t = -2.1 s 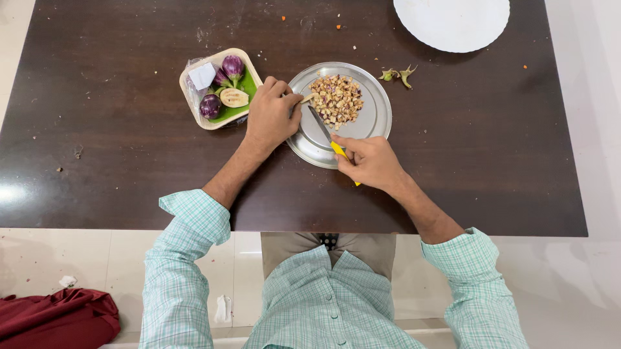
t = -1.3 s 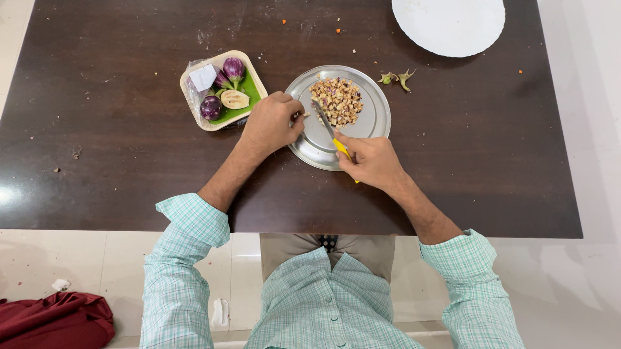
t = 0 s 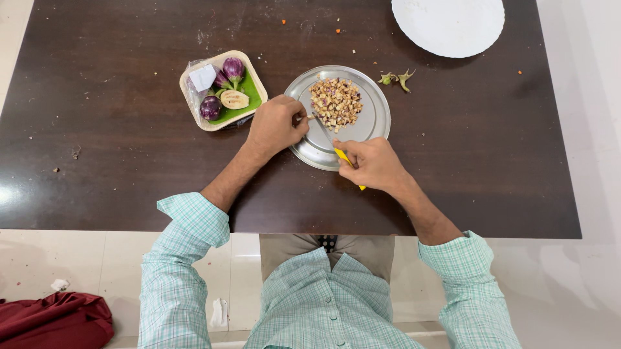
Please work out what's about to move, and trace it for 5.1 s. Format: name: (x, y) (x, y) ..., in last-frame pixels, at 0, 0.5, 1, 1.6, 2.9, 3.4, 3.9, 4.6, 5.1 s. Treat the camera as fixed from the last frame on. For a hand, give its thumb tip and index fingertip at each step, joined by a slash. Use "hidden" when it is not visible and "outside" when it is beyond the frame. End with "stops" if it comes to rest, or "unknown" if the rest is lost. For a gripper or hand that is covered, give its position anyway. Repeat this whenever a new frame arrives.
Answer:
right hand: (344, 164)/(334, 144) (345, 169)/(338, 155) (341, 165)/(332, 147) (339, 162)/(333, 147) (341, 162)/(332, 142) (346, 164)/(338, 143) (336, 170)/(329, 157) (330, 164)/(321, 146) (336, 163)/(325, 146)

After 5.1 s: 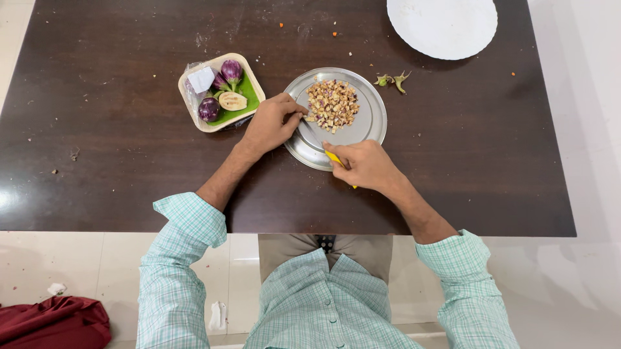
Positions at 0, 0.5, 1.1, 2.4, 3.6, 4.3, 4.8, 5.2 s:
yellow-handled knife: (328, 152) (332, 148) (342, 136) (328, 146) (324, 149) (325, 150) (333, 140) (321, 135)
eggplant half: (232, 101) (232, 101) (232, 101) (281, 102) (291, 105) (291, 106) (280, 100) (248, 77)
left hand: (299, 116)/(305, 111) (284, 106)/(297, 97) (282, 91)/(283, 79) (282, 117)/(285, 91) (291, 119)/(298, 90) (292, 119)/(297, 91) (282, 113)/(285, 85) (257, 88)/(247, 65)
right hand: (334, 164)/(323, 146) (338, 159)/(327, 141) (346, 147)/(340, 127) (336, 159)/(329, 137) (336, 163)/(326, 142) (335, 163)/(326, 142) (340, 156)/(333, 132) (331, 143)/(318, 130)

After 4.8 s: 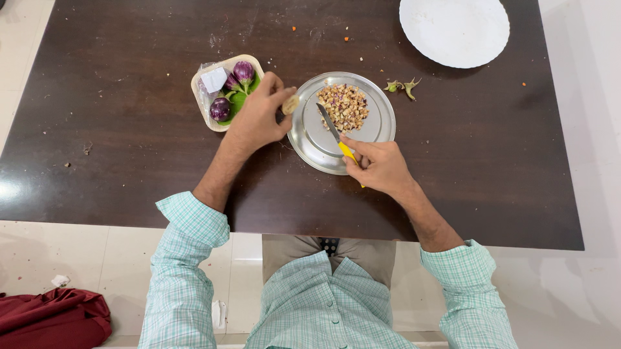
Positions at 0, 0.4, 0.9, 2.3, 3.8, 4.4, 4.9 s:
yellow-handled knife: (341, 144) (328, 139) (325, 133) (350, 123) (351, 140) (336, 135) (337, 152)
eggplant half: (290, 104) (260, 80) (260, 79) (318, 132) (317, 127) stops
left hand: (291, 116)/(295, 89) (267, 92)/(258, 68) (266, 94)/(261, 66) (327, 153)/(331, 116) (321, 141)/(317, 114) stops
right hand: (347, 160)/(341, 137) (339, 148)/(326, 134) (334, 141)/(322, 132) (357, 136)/(352, 118) (352, 147)/(347, 129) (342, 147)/(331, 124) (348, 180)/(340, 150)

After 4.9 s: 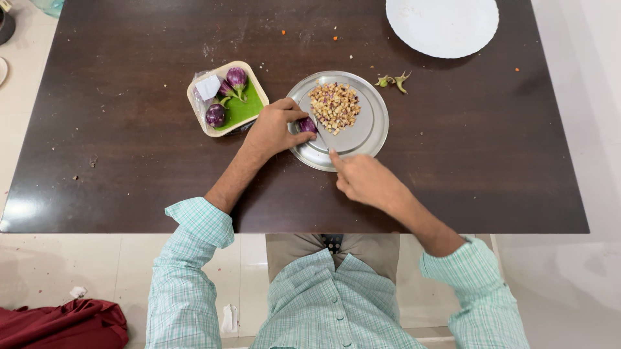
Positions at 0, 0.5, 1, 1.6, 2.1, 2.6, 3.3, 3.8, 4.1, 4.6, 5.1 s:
yellow-handled knife: (330, 151) (336, 145) (327, 139) (336, 166) (332, 149) (326, 141) (331, 164) (337, 159) (330, 150) (327, 152) (320, 139)
right hand: (343, 178)/(333, 149) (340, 159)/(332, 133) (330, 148)/(323, 129) (346, 190)/(337, 160) (337, 164)/(326, 136) (329, 150)/(318, 126) (339, 191)/(334, 160) (341, 175)/(335, 147) (332, 163)/(325, 137) (328, 162)/(322, 135) (324, 149)/(316, 124)

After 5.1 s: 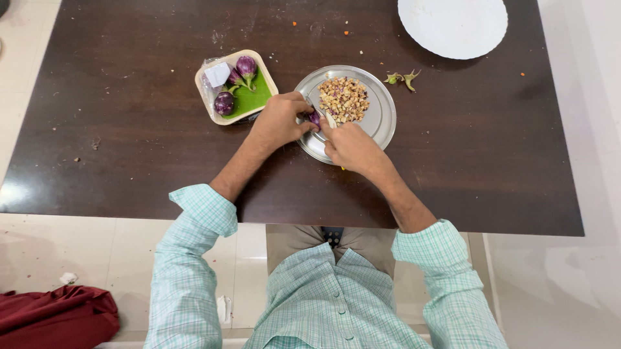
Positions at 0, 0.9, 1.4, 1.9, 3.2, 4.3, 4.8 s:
yellow-handled knife: (326, 133) (354, 143) (334, 144) (331, 142) (331, 161) (363, 116) (366, 115)
eggplant end slice: hidden hidden hidden hidden (302, 103) hidden (253, 100)
left hand: (314, 130)/(311, 110) (318, 132)/(310, 112) (317, 131)/(309, 114) (315, 131)/(310, 113) (301, 108)/(305, 100) (301, 116)/(290, 78) (324, 133)/(329, 114)
right hand: (330, 144)/(323, 118) (359, 158)/(350, 131) (337, 156)/(330, 131) (334, 154)/(327, 128) (335, 179)/(328, 149) (365, 131)/(361, 105) (368, 130)/(364, 103)

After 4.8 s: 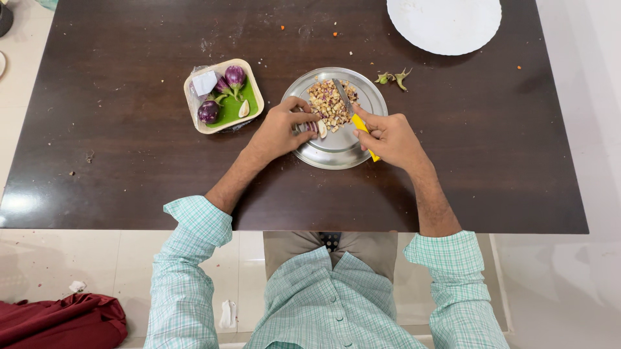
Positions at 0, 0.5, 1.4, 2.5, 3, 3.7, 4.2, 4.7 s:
yellow-handled knife: (356, 119) (357, 121) (353, 125) (353, 126) (353, 127) (351, 127) (344, 136) (329, 148)
bunch of eggplant slices: (309, 126) (304, 125) (254, 103) hidden (251, 109) stops
pale eggplant slice: (322, 128) (322, 128) (322, 128) (322, 128) (322, 128) (314, 125) (305, 120) (303, 120)
left hand: (315, 138)/(319, 119) (313, 137)/(310, 120) (262, 116)/(259, 95) (297, 118)/(298, 112) (232, 97)/(234, 90) (314, 132)/(316, 123) (305, 126)/(307, 120) (302, 124)/(300, 118)
right hand: (359, 134)/(354, 107) (359, 135)/(354, 108) (356, 139)/(350, 113) (356, 139)/(350, 113) (354, 139)/(350, 113) (355, 140)/(349, 114) (346, 150)/(339, 123) (332, 161)/(323, 137)

